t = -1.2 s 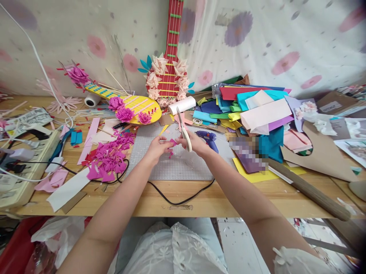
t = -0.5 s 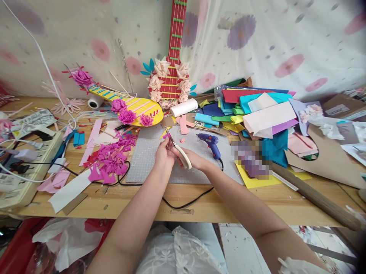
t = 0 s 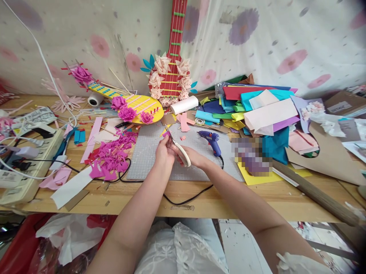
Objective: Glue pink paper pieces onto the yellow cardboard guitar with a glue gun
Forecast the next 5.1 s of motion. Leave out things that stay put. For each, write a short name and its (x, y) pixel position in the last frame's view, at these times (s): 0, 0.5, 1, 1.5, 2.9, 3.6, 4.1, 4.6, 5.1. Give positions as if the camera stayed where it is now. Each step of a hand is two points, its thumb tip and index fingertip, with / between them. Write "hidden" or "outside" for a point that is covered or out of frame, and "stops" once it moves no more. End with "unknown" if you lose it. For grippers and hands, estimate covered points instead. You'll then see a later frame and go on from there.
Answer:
white-handled scissors: (178, 148) (182, 147) (184, 147) (185, 148) (190, 152) (189, 150) (190, 138) stops
small magenta paper piece: (166, 135) (167, 136) (170, 137) (171, 138) (171, 143) (170, 144) (176, 145) (176, 145) (179, 148)
left hand: (168, 136)/(167, 134) (167, 137)/(165, 137) (170, 138)/(168, 137) (171, 139)/(169, 138) (171, 145)/(173, 143) (172, 145)/(166, 140) (176, 145)/(167, 139) (176, 145)/(168, 141) (177, 142)/(168, 138)
right hand: (170, 147)/(176, 156) (176, 147)/(181, 155) (177, 150)/(184, 157) (179, 150)/(186, 156) (185, 158)/(193, 160) (186, 156)/(193, 157) (180, 153)/(184, 144) (177, 147)/(185, 141) (180, 151)/(186, 142)

